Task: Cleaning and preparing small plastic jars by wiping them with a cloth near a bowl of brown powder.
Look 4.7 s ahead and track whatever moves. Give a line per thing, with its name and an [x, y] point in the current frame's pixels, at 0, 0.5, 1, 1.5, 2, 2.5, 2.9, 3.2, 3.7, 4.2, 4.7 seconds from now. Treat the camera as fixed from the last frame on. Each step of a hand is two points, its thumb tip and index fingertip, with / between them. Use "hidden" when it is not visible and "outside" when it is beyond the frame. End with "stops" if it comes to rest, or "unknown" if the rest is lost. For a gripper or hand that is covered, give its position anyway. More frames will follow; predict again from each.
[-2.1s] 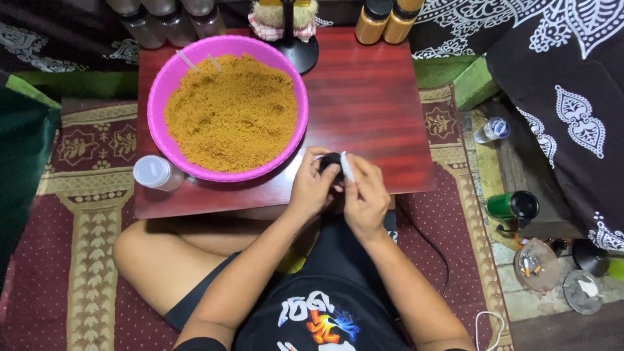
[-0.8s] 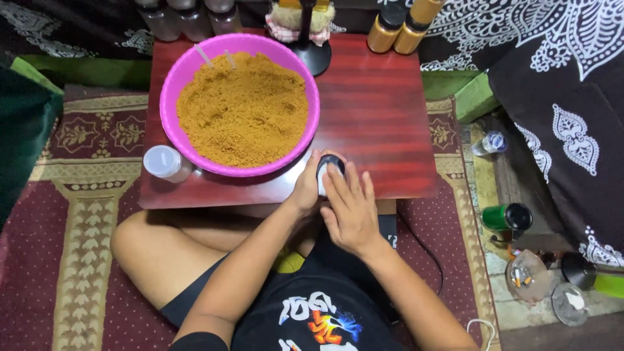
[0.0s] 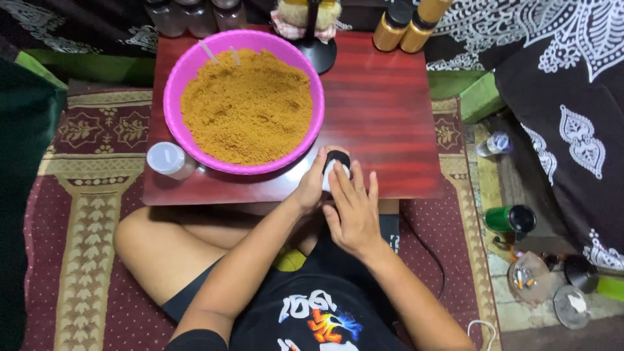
black jar lid: [337, 164] [332, 168] [335, 173] [335, 168] [338, 171] [342, 168] [344, 167] [340, 172] [341, 168] [333, 180] [334, 173]
small white cloth: [331, 175] [339, 162] [347, 161] [348, 170] [346, 179] [344, 180] [341, 177] [355, 172] [337, 182] [337, 170] [339, 159]
left hand: [317, 147]/[343, 156] [321, 146]/[345, 154] [326, 146]/[349, 161] [323, 147]/[351, 157] [324, 150]/[348, 161] [328, 150]/[350, 162] [330, 149]/[351, 162] [329, 150]/[352, 159] [327, 152]/[353, 165] [324, 154]/[347, 164] [322, 148]/[344, 154]
right hand: [324, 206]/[330, 172] [330, 191]/[335, 158] [336, 189]/[343, 156] [334, 198]/[345, 166] [335, 210]/[342, 176] [332, 213]/[339, 176] [330, 209]/[338, 175] [339, 204]/[350, 170] [323, 216]/[333, 181] [318, 204]/[333, 168] [335, 184]/[341, 152]

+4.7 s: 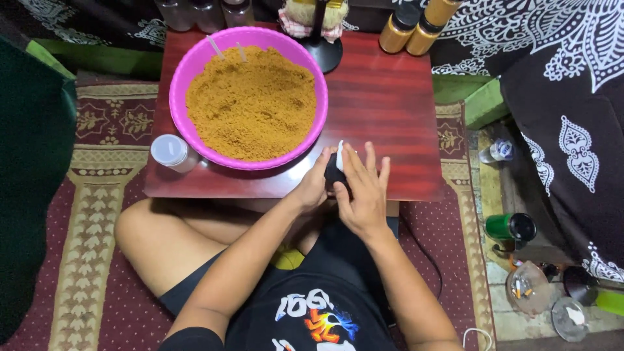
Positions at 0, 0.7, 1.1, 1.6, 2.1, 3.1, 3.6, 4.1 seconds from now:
black jar lid: [334, 171] [351, 150] [395, 75] [380, 69] stops
small white cloth: [340, 157] [431, 164] [425, 164] [421, 164] [417, 162] [405, 132] [326, 133] [326, 133]
clear plastic jar: [177, 155] [177, 155] [177, 155] [177, 155] [177, 155] [178, 162] [257, 197] [339, 170]
translucent inner jar cap: [168, 149] [168, 149] [168, 149] [168, 149] [168, 149] [173, 155] [260, 192] [352, 169]
left hand: [323, 145]/[345, 152] [356, 163]/[351, 130] [393, 90]/[394, 58] [415, 103]/[417, 72] [243, 194]/[248, 180] [204, 161]/[161, 142] [284, 209]/[258, 171] [347, 186]/[347, 150]
right hand: [336, 182]/[342, 149] [434, 167]/[433, 158] [427, 166]/[424, 159] [426, 167]/[421, 159] [420, 165]/[417, 159] [407, 138]/[402, 124] [359, 161]/[351, 159] [355, 163]/[352, 157]

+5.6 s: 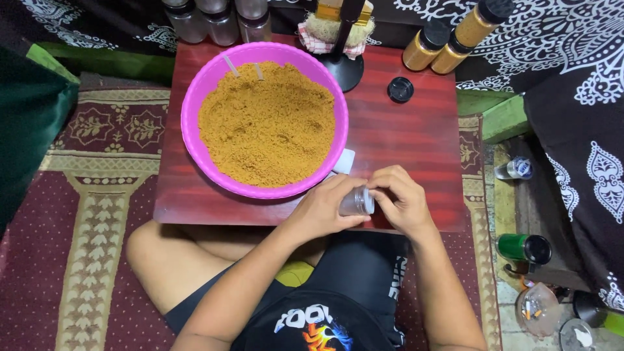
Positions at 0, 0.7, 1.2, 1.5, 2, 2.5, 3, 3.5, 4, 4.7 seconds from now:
clear plastic jar: [354, 202] [348, 198] [354, 201] [352, 200] [355, 198] [300, 228] [155, 169] [171, 166] stops
translucent inner jar cap: [368, 200] [363, 196] [369, 198] [366, 197] [391, 182] [395, 182] [388, 180] [390, 186] [341, 218] [312, 202]
left hand: [362, 222]/[367, 185] [360, 219]/[361, 184] [367, 239]/[369, 179] [364, 219]/[366, 180] [366, 220]/[367, 178] [318, 259]/[300, 206] [182, 169]/[139, 152] [224, 207]/[217, 199] [356, 241]/[339, 191] [320, 217]/[296, 175]
right hand: [368, 189]/[366, 187] [388, 172]/[384, 179] [373, 182]/[371, 185] [370, 183]/[369, 182] [398, 172]/[398, 170] [392, 172]/[388, 167] [383, 171]/[381, 165] [381, 176]/[384, 170] [329, 211]/[337, 198] [349, 187]/[346, 169]

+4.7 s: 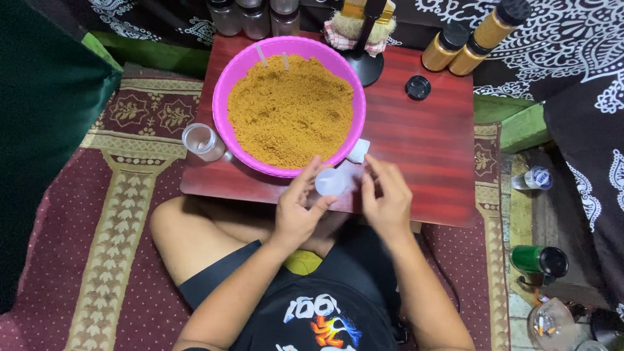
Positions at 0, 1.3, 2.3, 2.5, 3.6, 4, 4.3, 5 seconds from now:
small white cloth: [359, 151] [392, 173] [394, 170] [386, 173] [394, 177] [396, 179] [375, 187] [393, 178]
translucent inner jar cap: [331, 182] [387, 171] [384, 182] [381, 180] [386, 188] [387, 188] [378, 173] [382, 183]
left hand: [337, 198]/[318, 157] [397, 193]/[384, 158] [377, 182]/[378, 190] [375, 179]/[376, 188] [382, 188]/[381, 197] [382, 189]/[381, 197] [367, 173]/[371, 181] [378, 192]/[376, 179]
right hand: [366, 173]/[365, 155] [391, 181]/[393, 171] [395, 174]/[392, 168] [389, 178]/[386, 173] [397, 179]/[392, 179] [400, 182]/[394, 179] [377, 190]/[374, 185] [393, 177]/[394, 166]

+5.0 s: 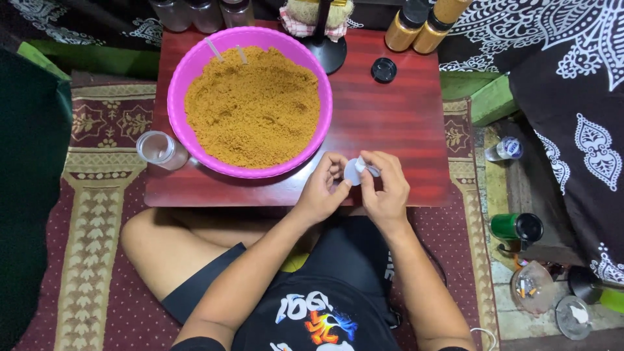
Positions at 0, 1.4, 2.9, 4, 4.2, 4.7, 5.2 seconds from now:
small white cloth: [364, 166] [372, 175] [368, 175] [378, 186] [381, 186] [383, 183] [377, 193]
left hand: [351, 182]/[347, 169] [353, 175]/[356, 174] [352, 173]/[356, 157] [350, 175]/[361, 160] [351, 178]/[367, 163] [351, 175]/[353, 163] [347, 172]/[344, 157]
right hand: [363, 166]/[362, 154] [368, 172]/[365, 173] [368, 173]/[365, 173] [368, 179]/[366, 180] [370, 179]/[367, 180] [372, 174]/[376, 170] [358, 183]/[359, 182]

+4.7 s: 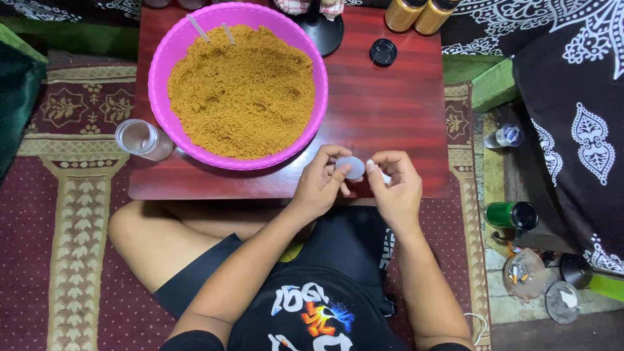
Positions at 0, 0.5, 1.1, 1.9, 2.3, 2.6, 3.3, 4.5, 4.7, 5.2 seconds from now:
small white cloth: [382, 175] [375, 186] [378, 185] [386, 179] [389, 181] [382, 181] [373, 182] [393, 165] [386, 175] [381, 177]
right hand: [371, 165]/[375, 160] [356, 175]/[357, 173] [358, 176]/[359, 173] [370, 174]/[368, 170] [372, 180]/[368, 179] [366, 175]/[363, 171] [358, 171]/[360, 167] [380, 156]/[383, 152] [371, 171]/[374, 165] [364, 172]/[365, 164]

